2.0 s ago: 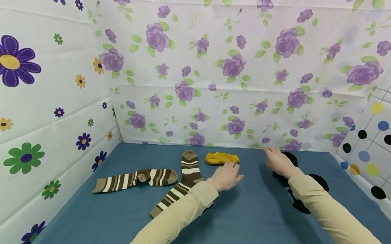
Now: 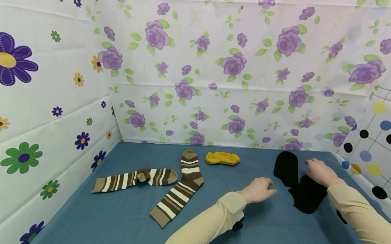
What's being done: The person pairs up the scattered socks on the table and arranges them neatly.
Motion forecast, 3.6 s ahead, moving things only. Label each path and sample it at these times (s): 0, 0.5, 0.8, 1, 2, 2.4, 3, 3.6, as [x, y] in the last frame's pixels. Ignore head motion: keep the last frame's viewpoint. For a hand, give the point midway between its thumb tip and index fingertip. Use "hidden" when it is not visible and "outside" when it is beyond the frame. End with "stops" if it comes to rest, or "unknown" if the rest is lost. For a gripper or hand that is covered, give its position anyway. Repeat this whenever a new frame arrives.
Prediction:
left hand: [271, 186] [280, 193] [280, 198] [281, 199] [288, 203] [290, 203] stops
right hand: [301, 167] [305, 171] [307, 172] [308, 173] [309, 176] stops

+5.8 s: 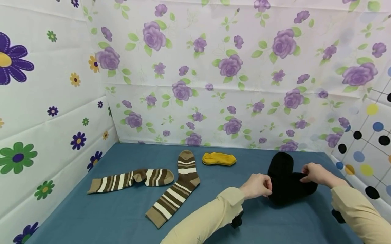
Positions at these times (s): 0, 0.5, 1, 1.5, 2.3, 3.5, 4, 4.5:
black ankle sock: [291, 188] [283, 185] [272, 181] [261, 174] [244, 171] [225, 172] [225, 174] [225, 178]
left hand: [266, 191] [258, 185] [246, 180] [232, 173] [216, 168] [199, 167] [198, 169] [198, 172]
right hand: [298, 176] [290, 174] [279, 169] [269, 168] [256, 165] [239, 168] [238, 170] [239, 174]

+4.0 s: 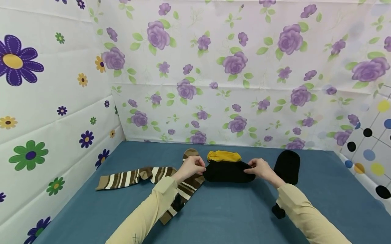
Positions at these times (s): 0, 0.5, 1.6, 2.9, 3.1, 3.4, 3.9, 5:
black ankle sock: [229, 172] [229, 177] [231, 184] stops
black ankle sock: [287, 167] [287, 167] [287, 167] [287, 167] [287, 167] [287, 167] [286, 165] [280, 175]
left hand: [202, 167] [203, 170] [206, 176] [214, 173] [217, 173] [221, 175] [228, 177] [236, 181]
right hand: [242, 168] [244, 172] [248, 179] [258, 173] [261, 173] [266, 173] [273, 173] [274, 179]

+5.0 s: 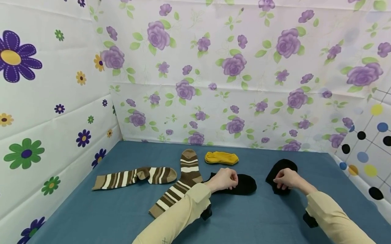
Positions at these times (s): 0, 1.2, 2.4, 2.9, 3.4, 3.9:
black ankle sock: [279, 175] [279, 181] [278, 187] [281, 187] stops
left hand: [233, 182] [265, 194] [266, 202] [263, 196] stops
right hand: [271, 180] [276, 177] [277, 179] [283, 172] [286, 169] [286, 172]

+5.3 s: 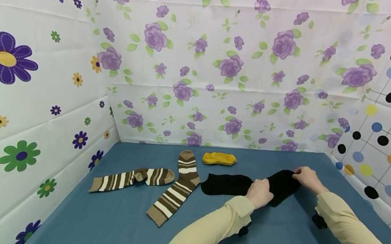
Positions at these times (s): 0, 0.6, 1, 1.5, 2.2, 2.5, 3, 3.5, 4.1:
black ankle sock: [281, 186] [280, 181] [275, 177] [269, 175] [259, 174] [254, 174] [248, 174] [243, 173] [235, 174]
left hand: [264, 190] [261, 185] [254, 180] [246, 175] [236, 173] [229, 171] [224, 170] [218, 170] [210, 172]
right hand: [289, 173] [287, 171] [283, 169] [280, 168] [272, 167] [269, 167] [262, 166] [259, 166] [251, 167]

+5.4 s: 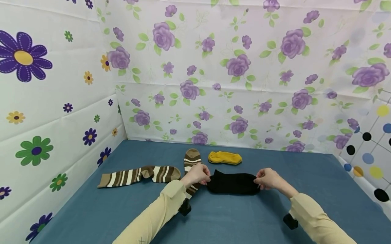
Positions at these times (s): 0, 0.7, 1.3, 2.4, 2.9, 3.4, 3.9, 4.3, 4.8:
black ankle sock: [233, 183] [234, 183] [233, 184] [233, 182] [232, 178] [230, 173] stops
left hand: [207, 177] [212, 173] [219, 184] [219, 185] [217, 178] [218, 175] [218, 175] [218, 175] [213, 173]
right hand: [251, 179] [253, 176] [243, 180] [240, 187] [239, 182] [237, 177] stops

